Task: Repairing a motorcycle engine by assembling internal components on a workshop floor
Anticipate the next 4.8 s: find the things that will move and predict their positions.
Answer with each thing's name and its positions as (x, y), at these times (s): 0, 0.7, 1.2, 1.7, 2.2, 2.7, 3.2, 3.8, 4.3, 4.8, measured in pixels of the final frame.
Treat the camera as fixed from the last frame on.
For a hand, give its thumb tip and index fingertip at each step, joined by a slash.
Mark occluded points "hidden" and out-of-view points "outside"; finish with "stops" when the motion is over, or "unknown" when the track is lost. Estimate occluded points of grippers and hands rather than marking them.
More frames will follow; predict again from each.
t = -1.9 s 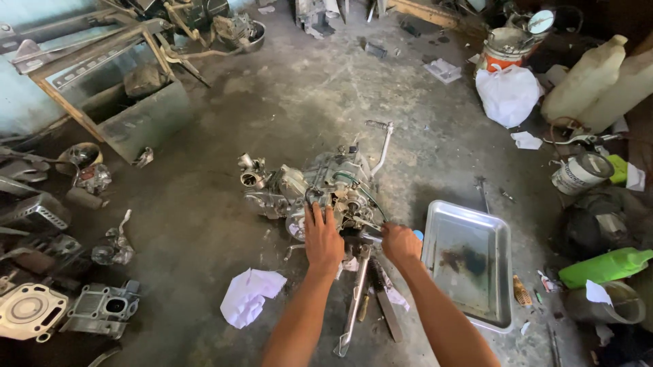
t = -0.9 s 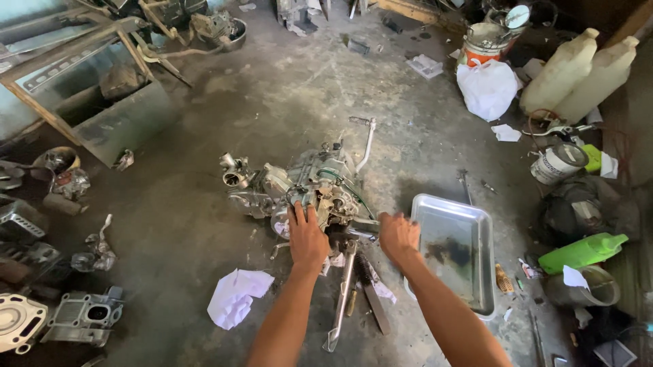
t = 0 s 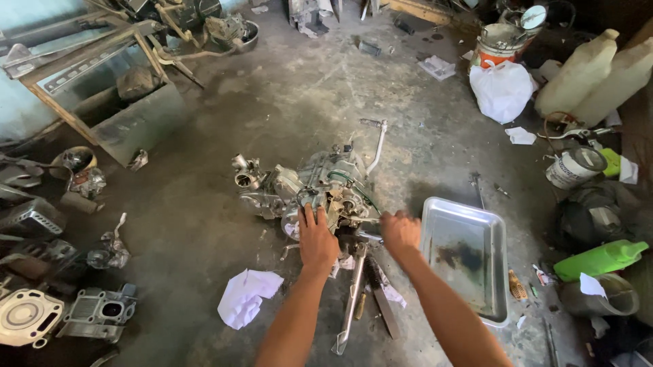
silver metal wrench: (375, 220) (376, 223) (375, 222) (383, 220) (387, 218) (375, 239) (375, 232) (381, 225) (375, 231) (366, 232)
right hand: (384, 220)/(383, 224) (380, 225)/(384, 223) (381, 221)/(384, 223) (395, 222)/(396, 225) (397, 220)/(398, 221) (380, 240)/(372, 250) (381, 255)/(381, 249) (386, 232)/(389, 231) (380, 237)/(383, 245) (370, 236)/(368, 251)

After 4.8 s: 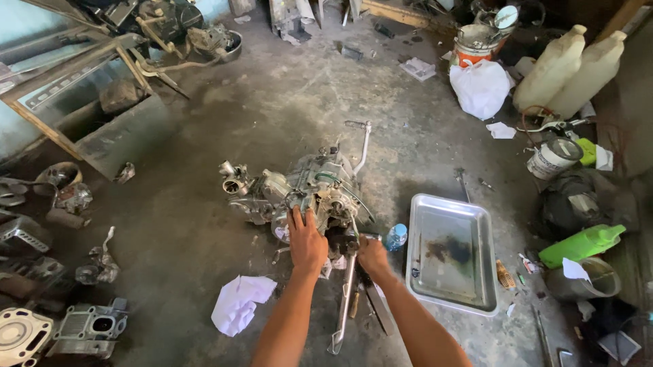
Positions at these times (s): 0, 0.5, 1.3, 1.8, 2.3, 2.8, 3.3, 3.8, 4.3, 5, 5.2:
silver metal wrench: (356, 232) (363, 229) (365, 229) (358, 231) (360, 227) (357, 227) (365, 225) (363, 225) (369, 223) stops
right hand: (360, 236)/(359, 251) (367, 236)/(374, 241) (369, 235)/(375, 244) (365, 242)/(358, 241) (367, 243)/(370, 238) (361, 235)/(370, 252) (372, 233)/(368, 247) (364, 231)/(363, 242) (371, 229)/(373, 236) (378, 240)/(381, 247) (374, 235)/(376, 241)

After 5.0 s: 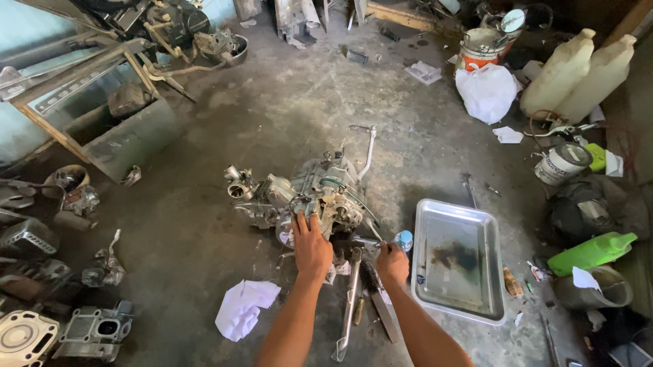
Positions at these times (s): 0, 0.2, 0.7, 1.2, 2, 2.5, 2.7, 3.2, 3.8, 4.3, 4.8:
silver metal wrench: (377, 233) (374, 231) (369, 228) (378, 220) (380, 202) (383, 201) (381, 203) (386, 202) (385, 207) (390, 210) (384, 221)
right hand: (383, 244)/(386, 251) (379, 239)/(381, 245) (375, 236)/(373, 246) (388, 227)/(393, 233) (384, 200)/(388, 197) (386, 199)/(392, 196) (383, 200)/(390, 197) (388, 199)/(395, 197) (386, 206)/(391, 201) (393, 207)/(402, 213) (388, 220)/(399, 232)

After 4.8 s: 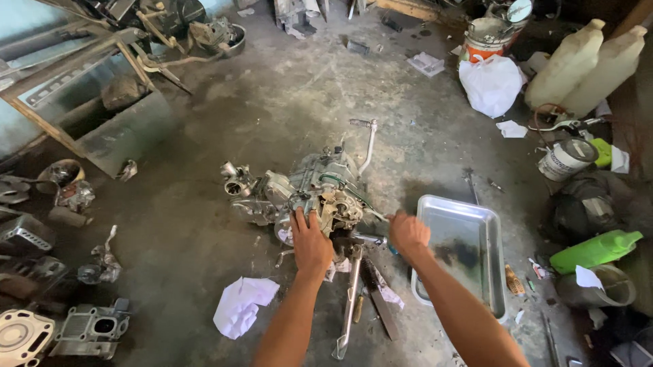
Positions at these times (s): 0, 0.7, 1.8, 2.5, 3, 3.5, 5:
silver metal wrench: (383, 217) (361, 234) (352, 237) (353, 232) (352, 238) (350, 240) (361, 242)
right hand: (386, 216)/(397, 228) (357, 241)/(354, 247) (341, 240)/(340, 255) (349, 230)/(343, 242) (352, 233)/(350, 246) (351, 234)/(346, 248) (359, 250)/(364, 251)

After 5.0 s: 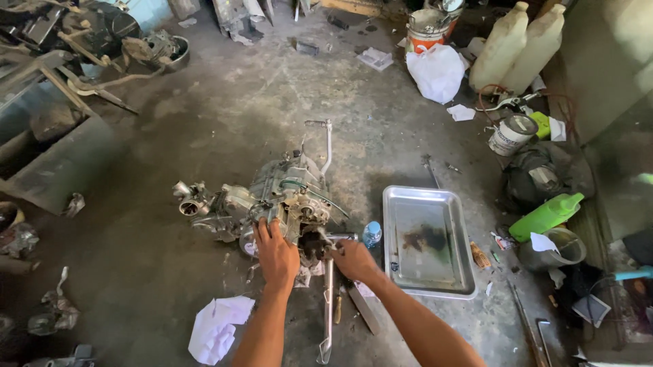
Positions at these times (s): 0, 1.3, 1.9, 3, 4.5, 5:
silver metal wrench: (331, 244) (342, 223) (343, 221) (338, 220) (338, 224) (338, 226)
left hand: (283, 239)/(278, 222) (284, 240)/(279, 221) (287, 239)/(284, 225) (294, 236)/(286, 231) stops
right hand: (329, 253)/(335, 252) (348, 224)/(347, 221) (351, 218)/(353, 220) (345, 219)/(346, 220) (343, 227)/(345, 221) (343, 229)/(345, 224)

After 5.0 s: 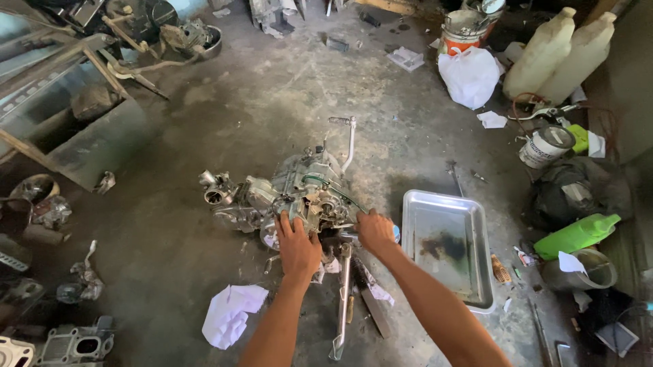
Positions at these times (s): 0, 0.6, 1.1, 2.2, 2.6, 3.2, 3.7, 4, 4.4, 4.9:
silver metal wrench: (354, 225) (351, 229) (351, 228) (340, 221) (354, 227) (350, 227) (342, 230) (351, 226) (358, 225) (358, 224)
right hand: (359, 228)/(361, 224) (352, 232)/(360, 223) (363, 230)/(366, 231) (344, 220)/(345, 219) (363, 226)/(364, 227) (356, 224)/(357, 221) (354, 225)/(353, 232) (357, 226)/(361, 224) (364, 222)/(369, 219) (364, 223)/(368, 216)

